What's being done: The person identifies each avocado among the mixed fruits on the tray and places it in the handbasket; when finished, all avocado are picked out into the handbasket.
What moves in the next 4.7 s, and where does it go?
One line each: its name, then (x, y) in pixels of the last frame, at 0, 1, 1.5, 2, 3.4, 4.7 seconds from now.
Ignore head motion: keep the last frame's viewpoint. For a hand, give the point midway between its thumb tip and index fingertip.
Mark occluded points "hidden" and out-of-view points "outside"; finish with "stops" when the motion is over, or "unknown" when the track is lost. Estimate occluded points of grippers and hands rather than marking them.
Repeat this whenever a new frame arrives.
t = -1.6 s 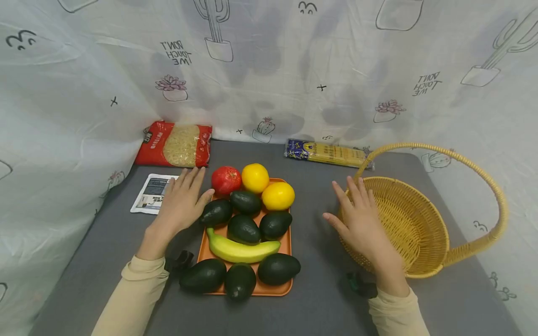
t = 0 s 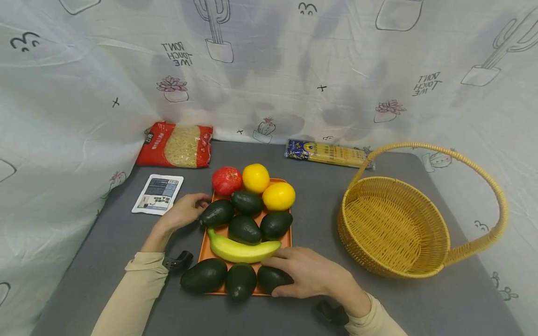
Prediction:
dark green avocado: (276, 279) (277, 271) (292, 241) (325, 211) (360, 212) (355, 216)
right hand: (262, 281) (267, 272) (284, 242) (320, 213) (356, 209) (351, 212)

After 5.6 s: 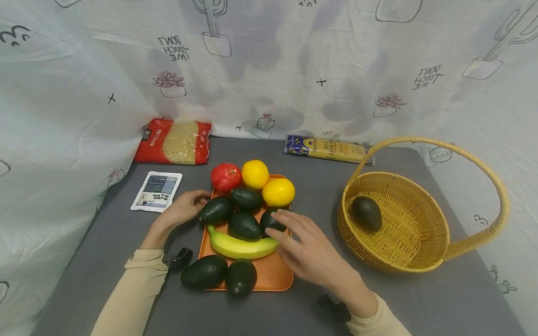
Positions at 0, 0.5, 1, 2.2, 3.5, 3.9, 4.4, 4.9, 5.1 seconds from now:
dark green avocado: (241, 277) (241, 277) (242, 276) (270, 248) (363, 215) (363, 217) stops
right hand: (268, 242) (235, 292) (234, 296) (265, 254) (363, 211) (360, 216) stops

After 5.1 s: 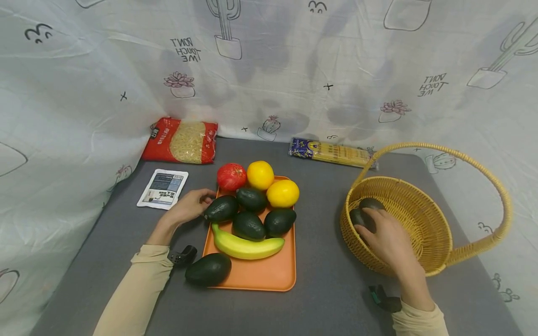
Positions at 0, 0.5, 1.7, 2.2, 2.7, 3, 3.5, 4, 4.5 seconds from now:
dark green avocado: (280, 222) (280, 222) (277, 224) (278, 225) (284, 219) (300, 212) (361, 205) (389, 222) (393, 233)
right hand: (360, 218) (334, 210) (270, 226) (267, 229) (277, 223) (296, 216) (362, 208) (389, 221) (392, 232)

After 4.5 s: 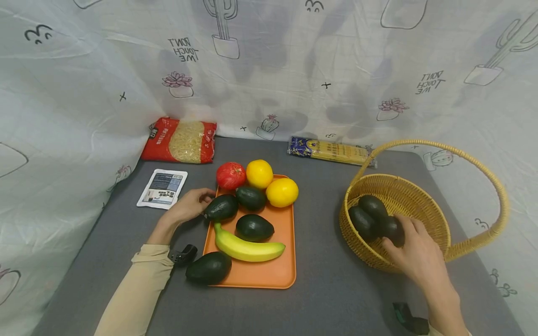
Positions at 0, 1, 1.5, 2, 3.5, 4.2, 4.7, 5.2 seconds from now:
dark green avocado: (392, 231) (385, 234) (386, 235) hidden (416, 248) stops
dark green avocado: (255, 228) (255, 228) (255, 228) (255, 228) (252, 229) (268, 219) (330, 206) (375, 213)
right hand: (390, 229) (382, 236) (382, 235) (364, 218) (241, 230) (261, 219) (325, 207) (372, 213)

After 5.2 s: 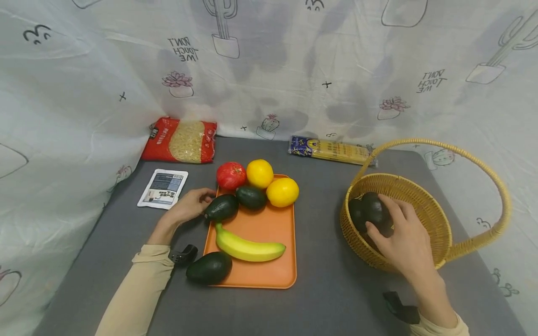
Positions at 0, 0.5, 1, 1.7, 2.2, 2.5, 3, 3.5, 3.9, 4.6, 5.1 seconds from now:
dark green avocado: (376, 213) (375, 220) (381, 224) (379, 231) (379, 231) (380, 232) stops
dark green avocado: (209, 269) (209, 269) (209, 269) (209, 269) (209, 269) (209, 269) (209, 269) (209, 269) (207, 270) (220, 260) (281, 221)
right hand: (373, 213) (372, 218) (380, 224) (375, 233) (375, 227) (357, 212) (271, 230) (212, 256) (199, 273) (215, 262) (278, 224)

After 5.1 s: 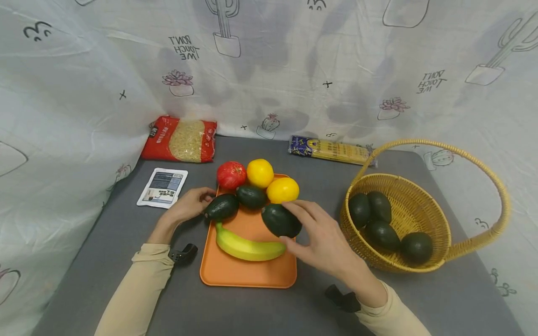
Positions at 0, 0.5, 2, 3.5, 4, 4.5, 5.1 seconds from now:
dark green avocado: (282, 220) (367, 212) (368, 225) stops
right hand: (279, 224) (364, 208) (367, 226) (298, 201) (249, 198) (239, 205) (244, 208)

